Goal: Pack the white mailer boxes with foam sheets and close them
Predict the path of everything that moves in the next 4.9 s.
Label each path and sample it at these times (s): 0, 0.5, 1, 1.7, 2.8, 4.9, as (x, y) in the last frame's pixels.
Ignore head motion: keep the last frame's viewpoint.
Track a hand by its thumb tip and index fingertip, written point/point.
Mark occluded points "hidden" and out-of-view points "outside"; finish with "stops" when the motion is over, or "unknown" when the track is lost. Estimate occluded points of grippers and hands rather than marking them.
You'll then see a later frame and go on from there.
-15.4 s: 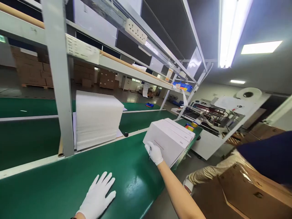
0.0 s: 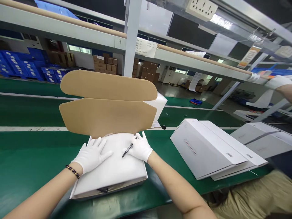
black marker pen: (129, 148) (139, 145) (153, 140) (133, 182) (149, 165) (159, 123)
white mailer box: (109, 155) (109, 159) (112, 171) (113, 176) (119, 154) (117, 164)
right hand: (125, 152)/(131, 141) (162, 108)/(155, 114) (147, 132)/(146, 140) (124, 199)/(128, 171) (143, 163)/(147, 165) (155, 117)/(147, 122)

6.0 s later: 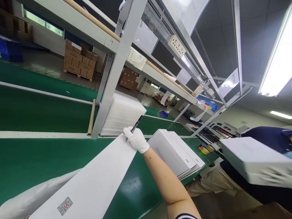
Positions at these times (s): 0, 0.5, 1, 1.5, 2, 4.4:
black marker pen: (134, 128) (133, 152) (133, 173) (146, 164) (162, 145) hidden
white mailer box: (189, 153) (189, 153) (189, 153) (196, 156) (206, 154) (220, 157)
white mailer box: (170, 153) (170, 153) (170, 153) (182, 155) (196, 154) (207, 149)
white mailer box: (91, 186) (133, 165) (155, 155) (162, 152) (180, 153) (177, 149)

